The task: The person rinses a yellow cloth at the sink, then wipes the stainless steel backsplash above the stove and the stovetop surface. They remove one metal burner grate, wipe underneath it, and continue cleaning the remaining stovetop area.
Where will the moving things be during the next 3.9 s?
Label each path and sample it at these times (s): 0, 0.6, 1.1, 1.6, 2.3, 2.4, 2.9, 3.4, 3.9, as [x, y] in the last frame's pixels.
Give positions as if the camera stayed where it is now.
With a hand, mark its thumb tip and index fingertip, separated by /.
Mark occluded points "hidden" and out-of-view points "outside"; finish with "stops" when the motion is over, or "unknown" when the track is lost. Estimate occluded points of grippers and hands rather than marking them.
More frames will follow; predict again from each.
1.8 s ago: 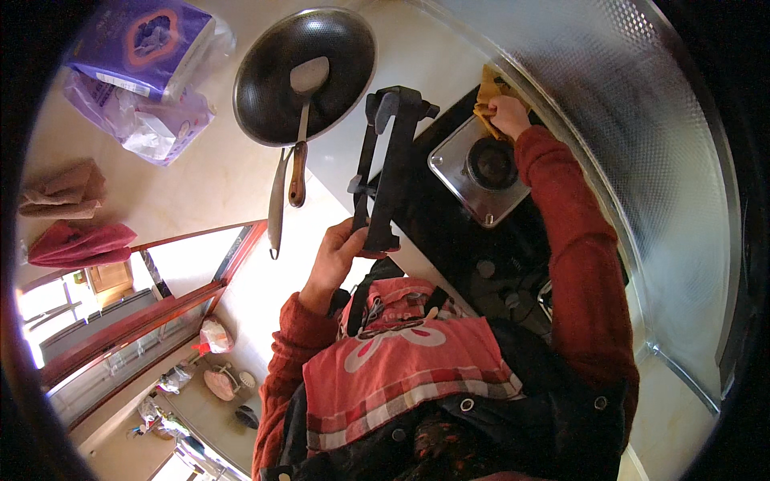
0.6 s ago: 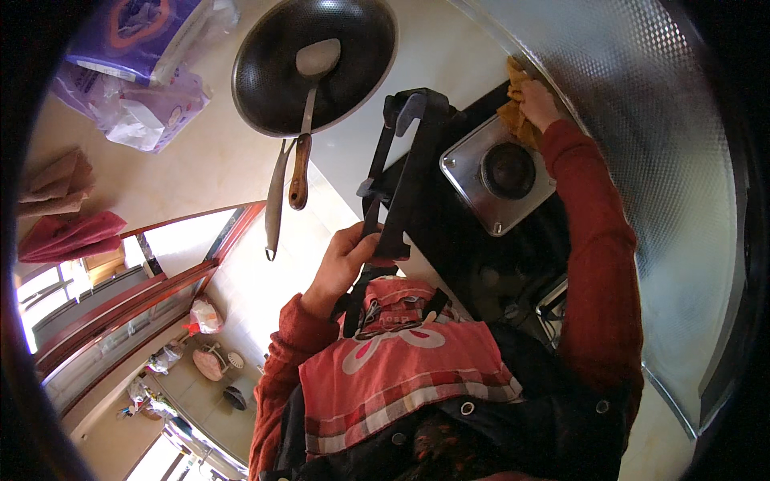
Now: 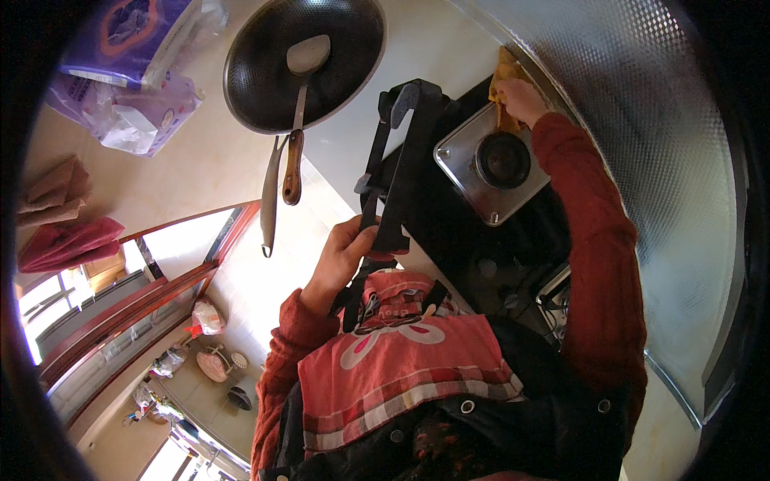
yellow cleaning cloth: [504, 84] [552, 155] [555, 151] [518, 202] [519, 184] [513, 195] [491, 196] [460, 162] [495, 220]
black metal burner grate: [397, 164] [407, 167] [420, 172] [422, 171] [424, 159] [424, 159] [433, 159] [421, 148] [419, 149]
left hand: [373, 226]/[391, 228] [374, 227]/[394, 224] [384, 232]/[401, 233] [383, 224]/[401, 229] [384, 215]/[401, 216] [386, 214]/[403, 216] [390, 211]/[406, 216] [382, 204]/[396, 210] [381, 205]/[397, 211]
right hand: [504, 99]/[500, 90] [546, 165]/[554, 150] [548, 168]/[553, 150] [495, 224]/[495, 211] [525, 177]/[534, 155] [515, 195]/[524, 170] [467, 205]/[463, 179] [433, 177]/[430, 150] [506, 226]/[502, 208]

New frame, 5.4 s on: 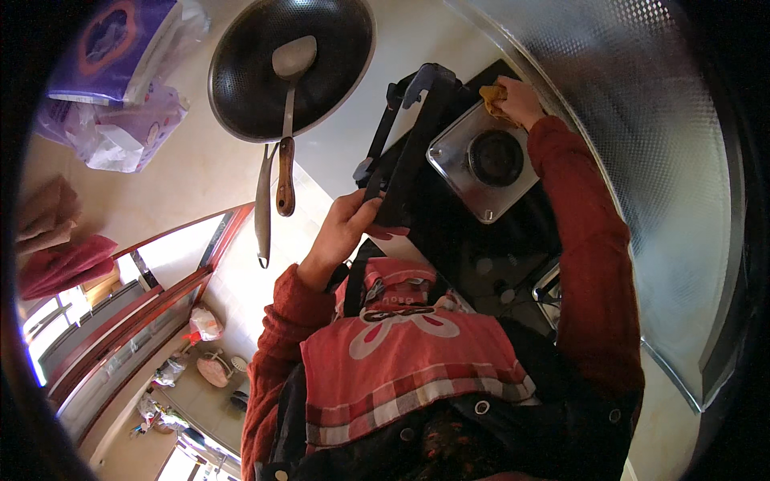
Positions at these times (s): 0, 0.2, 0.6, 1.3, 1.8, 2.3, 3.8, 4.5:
yellow cleaning cloth: [493, 100] [488, 107] [482, 104] [441, 134] [490, 100] [482, 102] [514, 103] [513, 102]
black metal burner grate: [405, 142] [409, 141] [410, 139] [404, 136] [403, 148] [407, 144] [417, 73] [418, 73]
left hand: [377, 199]/[393, 202] [379, 197]/[393, 200] [379, 198]/[395, 201] [373, 197]/[390, 200] [372, 208]/[386, 211] [383, 197]/[394, 201] [423, 120]/[408, 127] [405, 152]/[391, 136]
right hand: [495, 106]/[495, 85] [496, 104]/[492, 89] [487, 112]/[486, 91] [428, 151]/[429, 149] [493, 100]/[489, 82] [494, 102]/[490, 85] [492, 112]/[528, 95] [492, 114]/[528, 92]

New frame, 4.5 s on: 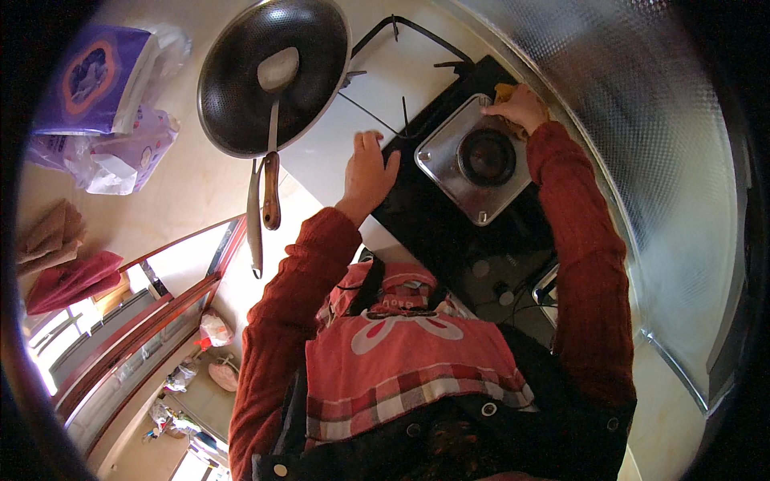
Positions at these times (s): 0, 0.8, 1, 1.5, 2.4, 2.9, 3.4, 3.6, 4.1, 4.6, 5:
yellow cleaning cloth: [507, 97] [497, 93] [500, 93] [487, 92] [445, 186] [441, 190] [432, 182] [434, 188] [469, 207] [473, 201] [434, 209]
left hand: [395, 157]/[380, 141] [392, 197]/[381, 171] [391, 195]/[381, 172] [387, 192]/[380, 170] [394, 187]/[380, 158] [393, 184]/[381, 158] [392, 183]/[381, 158] [393, 183]/[380, 157] [389, 181]/[380, 157] stops
right hand: [485, 111]/[521, 86] [482, 108]/[512, 80] [483, 108]/[512, 79] [477, 115]/[482, 88] [439, 217]/[447, 183] [437, 211]/[456, 172] [440, 211]/[453, 171] [442, 211]/[453, 172] [476, 225]/[489, 194] [479, 220]/[493, 188] [460, 220]/[454, 195]

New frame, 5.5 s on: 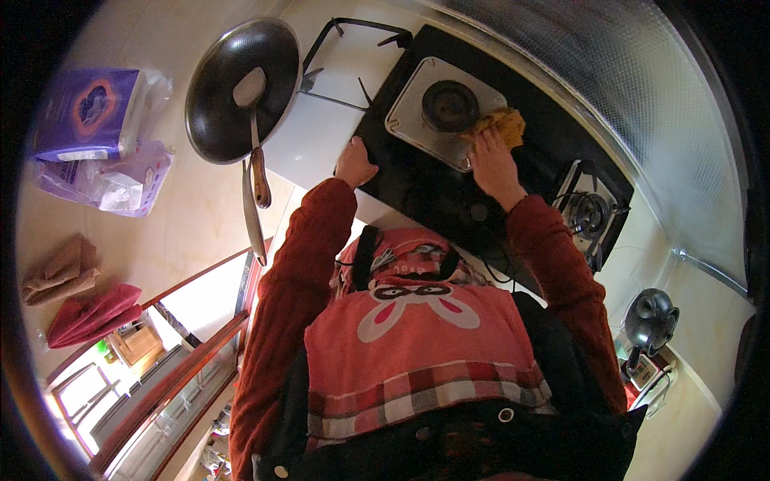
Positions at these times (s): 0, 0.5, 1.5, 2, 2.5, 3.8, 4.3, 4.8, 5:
yellow cleaning cloth: [500, 127] [482, 69] [501, 102] [504, 104] [503, 103] [507, 104] [508, 118] stops
right hand: [471, 152]/[476, 134] [481, 106]/[466, 89] [485, 122]/[485, 113] [482, 119]/[485, 107] [478, 118]/[480, 108] [482, 115]/[481, 100] [492, 118]/[492, 114] stops

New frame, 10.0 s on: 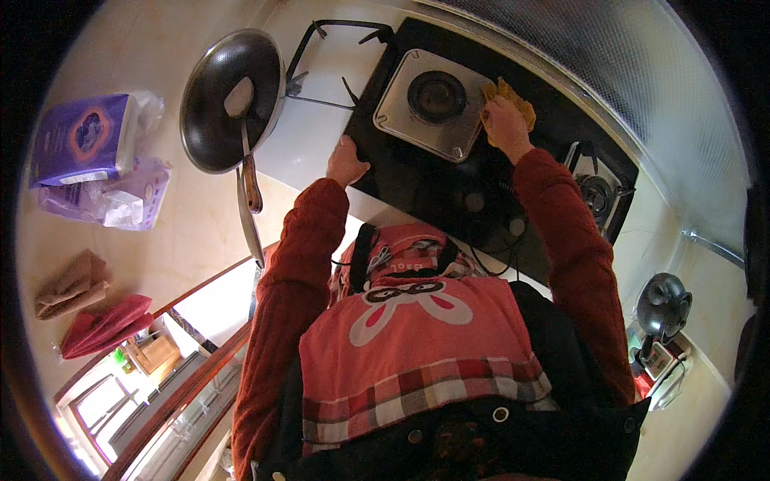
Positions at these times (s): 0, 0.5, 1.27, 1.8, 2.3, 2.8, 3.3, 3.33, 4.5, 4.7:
yellow cleaning cloth: [510, 102] [502, 101] [416, 128] [436, 131] [439, 138] [440, 138] [422, 129] [425, 129] [499, 110] [493, 122]
right hand: [488, 113]/[487, 105] [470, 105]/[469, 92] [396, 138]/[398, 109] [400, 135]/[401, 113] [425, 159]/[418, 129] [429, 161]/[423, 131] [403, 146]/[398, 114] [409, 152]/[403, 121] [489, 102]/[492, 82] [481, 127]/[483, 107]

